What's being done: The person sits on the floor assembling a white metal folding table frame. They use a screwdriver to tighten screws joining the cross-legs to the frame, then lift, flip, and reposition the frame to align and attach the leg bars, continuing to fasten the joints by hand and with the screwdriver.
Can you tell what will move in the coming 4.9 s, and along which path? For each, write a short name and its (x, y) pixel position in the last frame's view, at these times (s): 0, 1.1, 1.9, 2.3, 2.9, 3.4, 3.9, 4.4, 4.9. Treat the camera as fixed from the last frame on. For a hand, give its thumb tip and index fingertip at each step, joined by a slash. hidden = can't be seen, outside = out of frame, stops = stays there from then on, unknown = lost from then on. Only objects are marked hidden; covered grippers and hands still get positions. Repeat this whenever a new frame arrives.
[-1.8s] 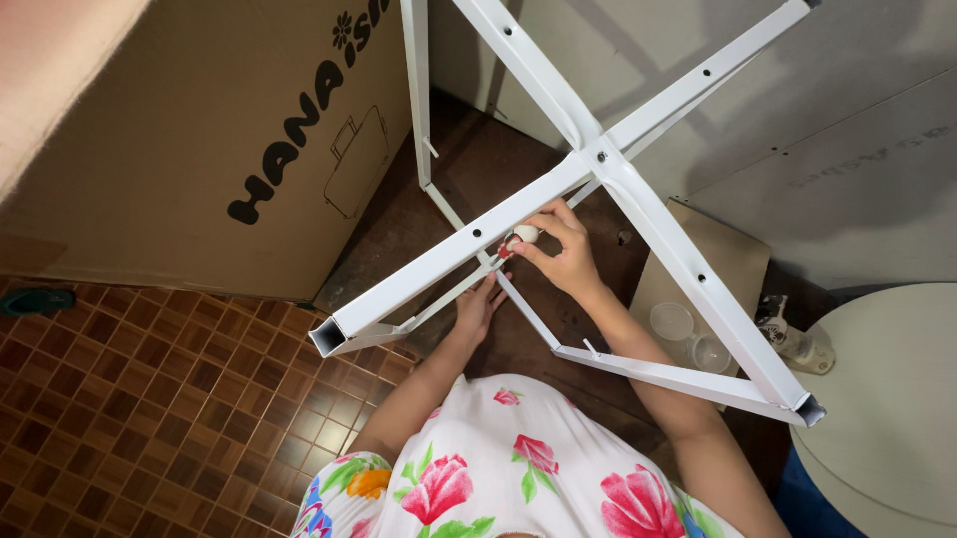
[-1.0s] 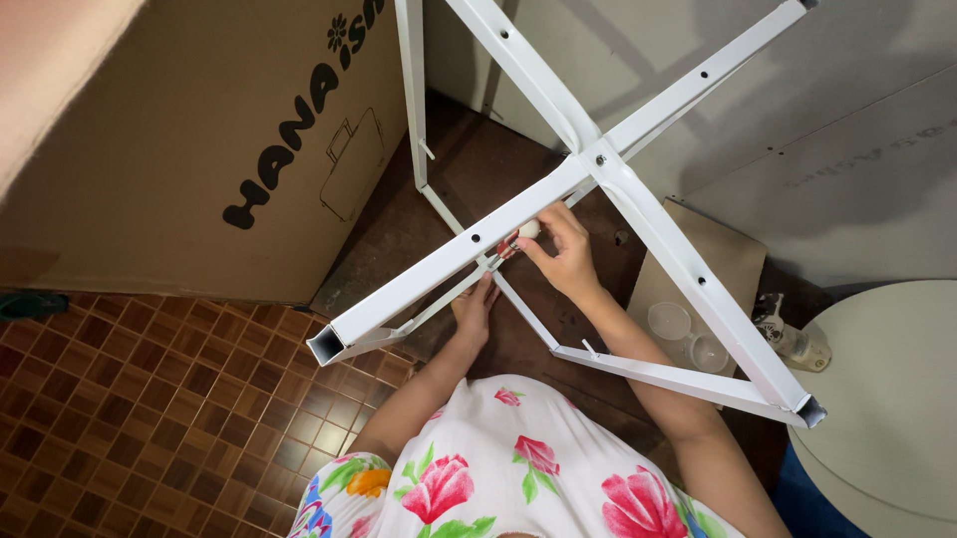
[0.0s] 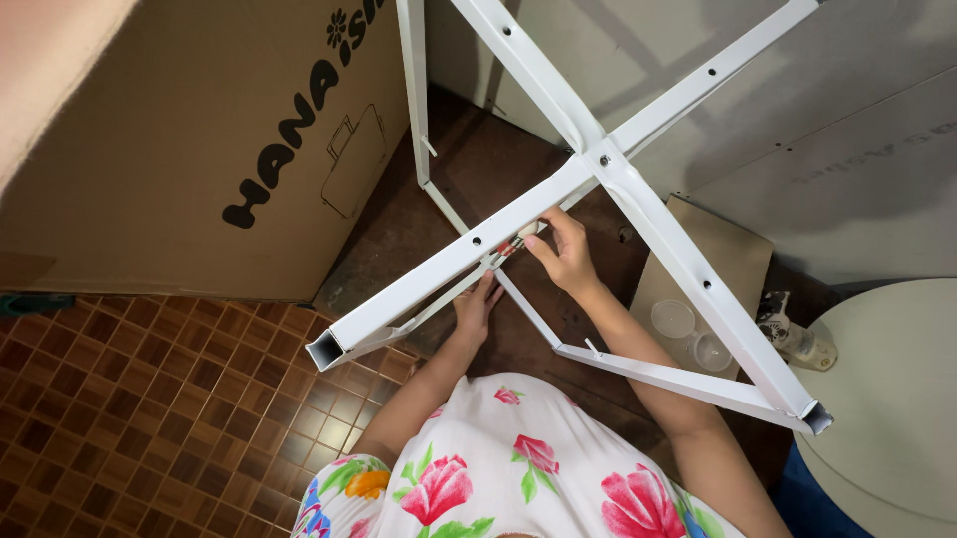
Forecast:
right hand: (524, 239)/(521, 217) (504, 251)/(508, 226) (517, 242)/(517, 219) (519, 242)/(517, 214) (523, 228)/(516, 208) (490, 255)/(499, 231) (494, 247)/(512, 227) (515, 252)/(517, 226) (512, 249)/(512, 220)

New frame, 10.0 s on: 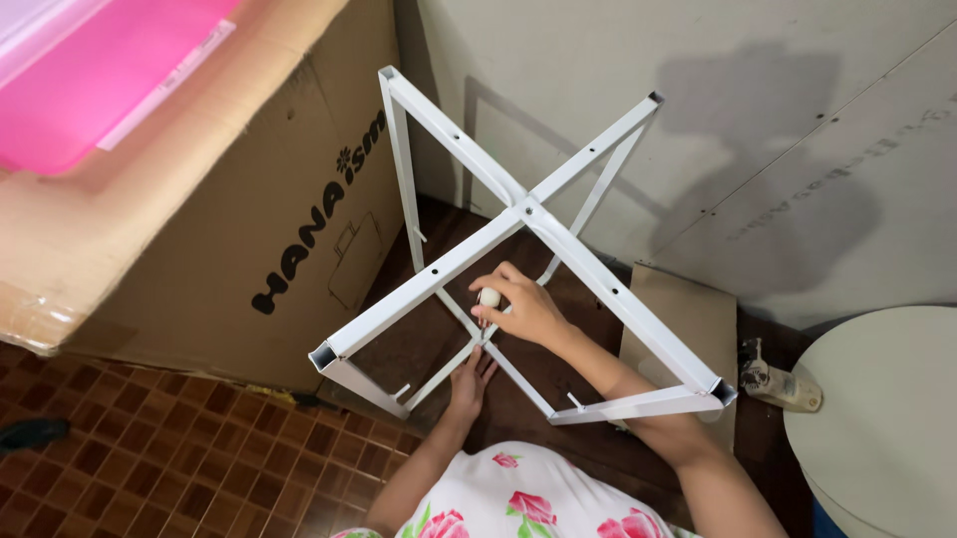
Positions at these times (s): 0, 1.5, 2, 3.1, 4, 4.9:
red and white screwdriver: (486, 306) (571, 320) (566, 365) (553, 337) stops
right hand: (478, 312)/(478, 290) (578, 316)/(580, 304) (569, 395)/(566, 379) (486, 331)/(488, 331) (486, 333)/(484, 329) (490, 329)/(492, 327)

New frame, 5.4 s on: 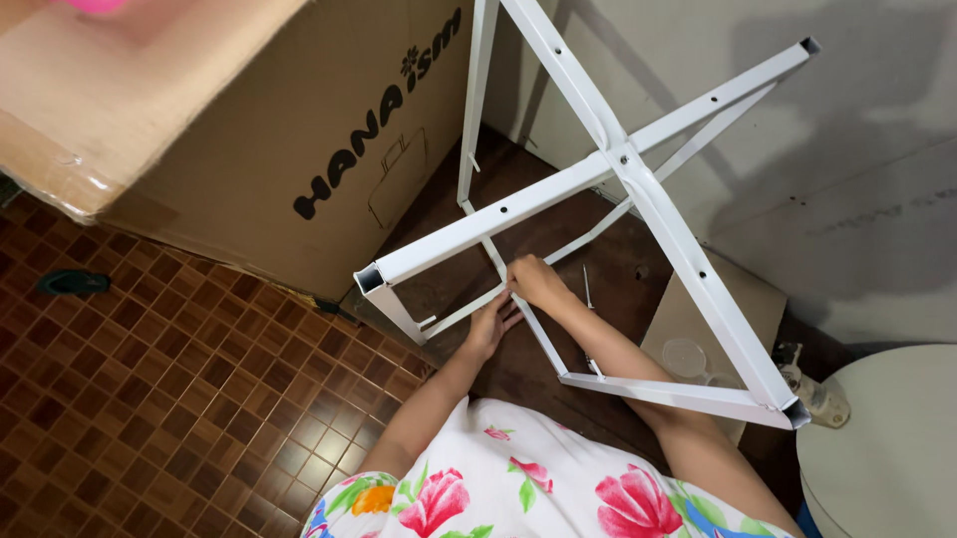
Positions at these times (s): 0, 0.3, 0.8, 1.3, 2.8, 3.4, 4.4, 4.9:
small metal screw: hidden hidden (512, 278) (535, 295) (613, 413) hidden (691, 465) (705, 393)
left hand: (507, 288)/(511, 281) (506, 289)/(511, 281) (505, 290)/(510, 282) (508, 293)/(514, 286) (518, 389)/(521, 379) (716, 433)/(726, 428) (620, 466)/(634, 463) (492, 416)/(510, 398)
right hand: (510, 284)/(510, 282) (513, 289)/(513, 283) (514, 280)/(511, 277) (545, 294)/(541, 290) (627, 417)/(624, 410) (591, 515)/(579, 506) (694, 470)/(701, 463) (714, 399)/(713, 393)

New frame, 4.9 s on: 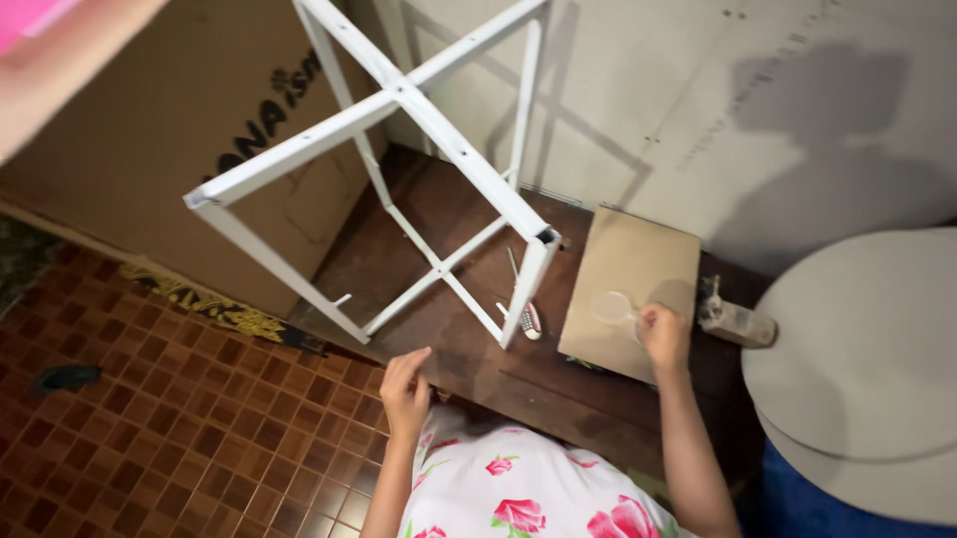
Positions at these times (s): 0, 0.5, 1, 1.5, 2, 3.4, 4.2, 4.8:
white rectangular metal leg frame: (347, 123) (347, 123) (313, 127) (333, 130) (308, 151) (354, 171) (259, 149) (157, 110)
white rectangular metal leg frame: (431, 120) (431, 120) (398, 122) (417, 112) (399, 124) (408, 163) (528, 111) (639, 142)
left hand: (416, 373)/(426, 351) (272, 324)/(255, 315) (225, 271)/(253, 222) (239, 278)/(290, 280) (187, 304)/(249, 297) (364, 366)/(384, 358) (201, 377)/(259, 375) (160, 382)/(209, 356)
right hand: (645, 317)/(642, 312) (632, 300)/(638, 295) (496, 292)/(497, 246) (535, 266)/(528, 257) (565, 254)/(547, 244) (457, 360)/(462, 336) (571, 327)/(570, 304) (709, 405)/(675, 388)

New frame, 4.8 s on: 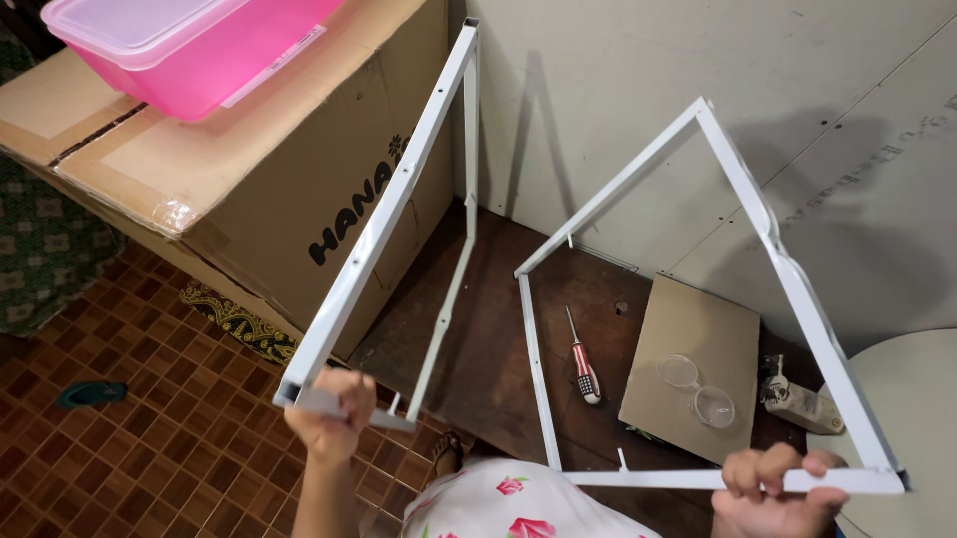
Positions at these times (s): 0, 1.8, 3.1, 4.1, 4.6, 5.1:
white rectangular metal leg frame: (401, 182) (381, 123) stops
white rectangular metal leg frame: (772, 239) (762, 145) (648, 269) (593, 260) (566, 207) (546, 166)
left hand: (324, 425)/(354, 402) (481, 301)/(450, 265) (652, 322)/(672, 288) (605, 281)/(598, 258) (586, 252)/(577, 233) (589, 270)/(615, 248)
right hand: (840, 499)/(796, 478) outside (635, 467)/(630, 456) (648, 454)/(636, 402) (583, 401)/(570, 369) (553, 338)/(545, 321)

